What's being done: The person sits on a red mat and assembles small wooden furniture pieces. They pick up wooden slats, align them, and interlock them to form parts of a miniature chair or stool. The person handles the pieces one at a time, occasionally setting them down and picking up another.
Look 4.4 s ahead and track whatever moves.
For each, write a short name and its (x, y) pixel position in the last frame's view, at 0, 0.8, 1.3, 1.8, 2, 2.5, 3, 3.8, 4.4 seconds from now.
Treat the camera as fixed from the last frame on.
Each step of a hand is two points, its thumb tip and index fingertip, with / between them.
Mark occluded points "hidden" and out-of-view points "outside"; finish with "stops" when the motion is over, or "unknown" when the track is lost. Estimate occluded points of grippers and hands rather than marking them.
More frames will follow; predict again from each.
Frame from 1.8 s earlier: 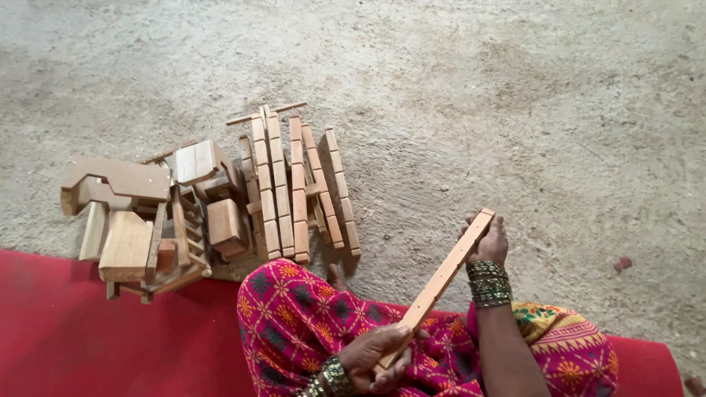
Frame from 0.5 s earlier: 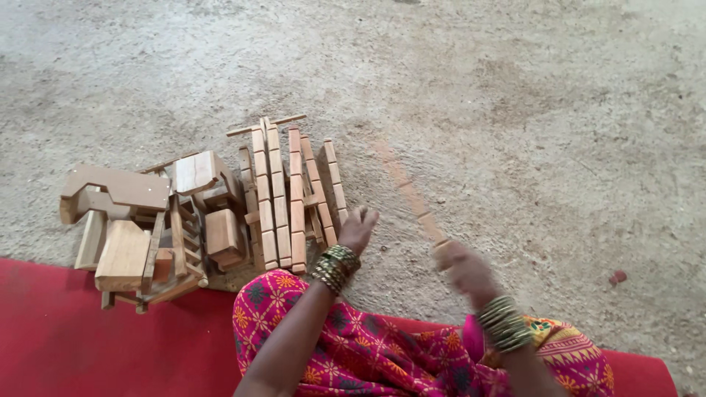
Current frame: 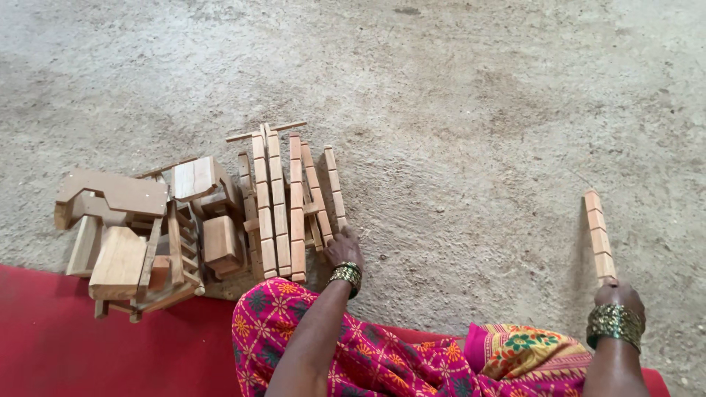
grooved wooden slat: (600, 243) (555, 245) stops
pale grooved wooden slat: (338, 201) (432, 256) (452, 291) (361, 254) (379, 256) (457, 248) (461, 286) (409, 194) (458, 265)
left hand: (351, 237)/(344, 224) (415, 309)/(416, 306) (395, 321)/(404, 299) (327, 202)/(329, 198) (355, 210)/(350, 197) (428, 315)/(419, 297) (397, 314)/(396, 304) (412, 252)/(401, 254) (421, 288)/(440, 307)
right hand: (606, 274)/(613, 282) (425, 270)/(413, 275) (528, 245)/(541, 245) (402, 280)/(392, 294) (386, 299)/(376, 298) (434, 263)/(433, 253) (526, 230)/(535, 229) (424, 258)/(414, 256) (480, 206)/(480, 210)

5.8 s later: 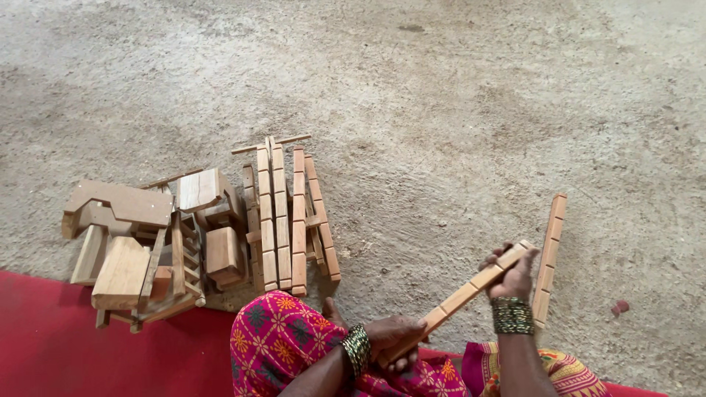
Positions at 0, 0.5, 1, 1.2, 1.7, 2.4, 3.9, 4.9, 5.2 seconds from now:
pale grooved wooden slat: (458, 299) (421, 279) (467, 317) (474, 316) (458, 310) (381, 236) (387, 261) stops
small piece of brown sandpaper: hidden hidden hidden hidden hidden hidden hidden (397, 240) (363, 228)
left hand: (421, 322)/(421, 342) (406, 298)/(417, 320) (415, 350)/(429, 374) (421, 354)/(423, 365) (411, 348)/(429, 372) (367, 213)/(366, 209) (332, 230)/(336, 234) (356, 240)/(352, 237) (360, 241)/(359, 238)
right hand: (542, 251)/(508, 249) (422, 271)/(413, 273) (541, 229)/(539, 229) (550, 239)/(549, 240) (529, 240)/(502, 240) (404, 282)/(408, 253) (442, 277)/(437, 272) (403, 227)/(396, 218) (366, 231)/(367, 222)

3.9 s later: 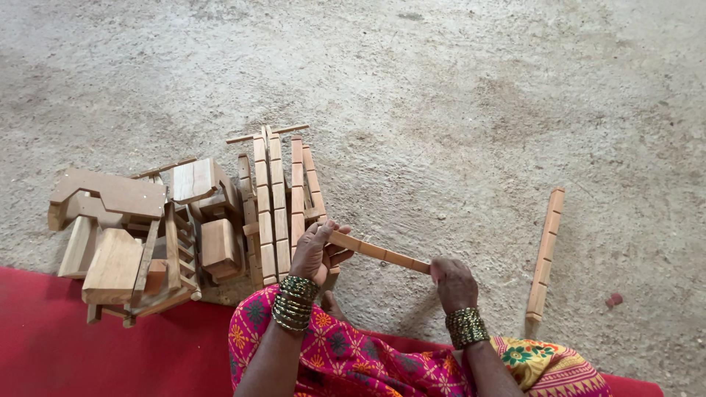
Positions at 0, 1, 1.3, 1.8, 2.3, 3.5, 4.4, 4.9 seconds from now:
pale grooved wooden slat: (384, 254) (383, 256) (384, 259) (425, 273) (396, 263) (401, 254) (402, 253) (394, 251)
small piece of brown sandpaper: hidden (395, 233) (361, 221) (360, 231) (465, 263) hidden hidden hidden
left hand: (329, 222)/(333, 226) (353, 232)/(349, 229) (357, 234)/(356, 230) (349, 229)/(351, 230) (341, 228)/(340, 233) (335, 223)/(337, 229) (339, 227)/(341, 223) (347, 241)/(348, 223)
right hand: (437, 270)/(433, 264) (400, 219)/(393, 211) (363, 223)/(364, 215) (363, 237)/(360, 225) (469, 259)/(472, 260) (436, 257)/(429, 246) (399, 254)/(387, 238) (451, 265)/(452, 255)

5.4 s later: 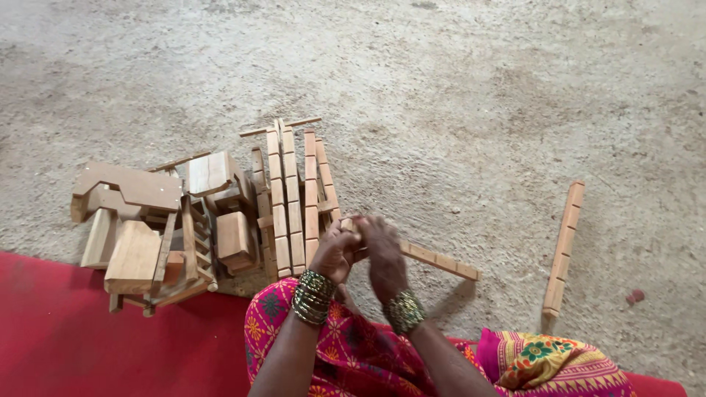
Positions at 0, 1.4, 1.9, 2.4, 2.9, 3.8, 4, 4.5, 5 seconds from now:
pale grooved wooden slat: (415, 250) (415, 255) (409, 261) (523, 189) (570, 235) (548, 246) (553, 242) (571, 256) (579, 266)
small piece of brown sandpaper: hidden (484, 264) hidden hidden hidden (542, 260) (520, 254) (529, 263) (541, 252)
left hand: (357, 232)/(357, 218) (344, 222)/(345, 219) (344, 221)/(344, 220) (346, 216)/(333, 208) (443, 264)/(438, 247) (535, 258)/(542, 279) (533, 254)/(543, 275) (515, 256)/(518, 276) (464, 247)/(467, 259)
right hand: (377, 243)/(366, 225) (494, 263)/(489, 252) (436, 263)/(431, 261) (525, 225)/(522, 224) (551, 244)/(557, 243) (536, 256)/(545, 261) (518, 252)/(515, 251) (534, 257)/(536, 257) (537, 244)/(548, 245)

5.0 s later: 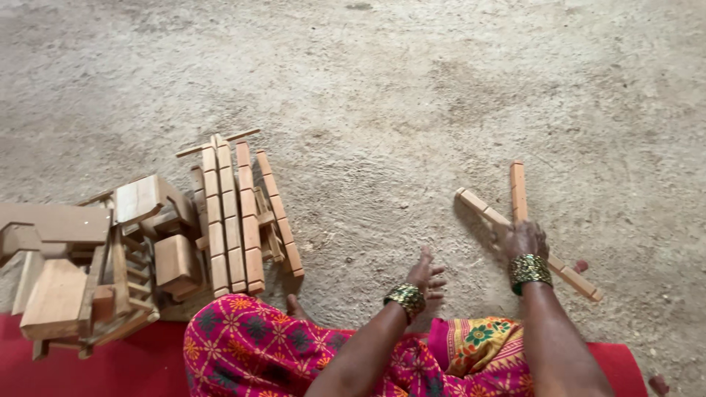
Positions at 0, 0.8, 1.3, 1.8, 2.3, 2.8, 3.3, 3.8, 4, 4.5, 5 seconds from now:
pale grooved wooden slat: (527, 245) (506, 238) (503, 250) stops
reddish grooved wooden slat: (249, 215) (249, 215) (250, 207) (374, 212) (432, 282) (438, 278) (410, 276) (434, 228) (401, 215) (353, 245) (356, 241)
small piece of brown sandpaper: (502, 235) (485, 241) (377, 277) (414, 257) (453, 236) (496, 212) hidden hidden hidden hidden hidden
left hand: (426, 239)/(433, 251) (372, 226)/(369, 231) (267, 222)/(263, 204) (392, 243)/(381, 233) (423, 319)/(426, 305) (421, 308)/(430, 301) (406, 282)/(417, 292) (406, 284)/(417, 306) (386, 261)/(407, 290) (341, 212)/(343, 215) (335, 231)/(329, 220)
right hand: (498, 228)/(508, 227) (488, 230)/(490, 232) (382, 271)/(376, 268) (395, 255)/(387, 246) (494, 220)/(485, 214) (509, 219)/(502, 210) (460, 221)/(440, 222) (457, 200)/(445, 200) (405, 233)/(397, 226) (392, 262)/(392, 244) (419, 250)/(416, 236)

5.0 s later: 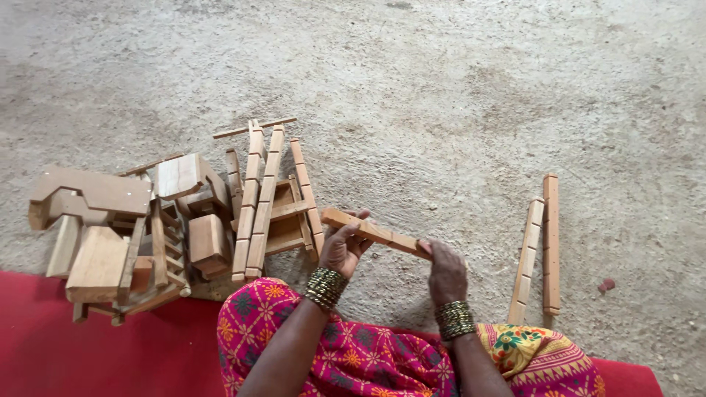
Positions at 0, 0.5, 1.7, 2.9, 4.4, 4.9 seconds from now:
reddish grooved wooden slat: (386, 237) (390, 241) (407, 239) (408, 239) (410, 245) (410, 245)
small piece of brown sandpaper: hidden (447, 248) (475, 227) hidden hidden hidden
left hand: (355, 226)/(350, 215) (329, 208)/(337, 212) (346, 224)/(352, 227) (343, 224)/(348, 226) (335, 216)/(351, 224) (353, 227)/(357, 221)
right hand: (436, 254)/(433, 239) (452, 253)/(456, 250) (473, 235)/(480, 222) (409, 239)/(401, 240) (359, 247)/(354, 233) (456, 245)/(462, 244)

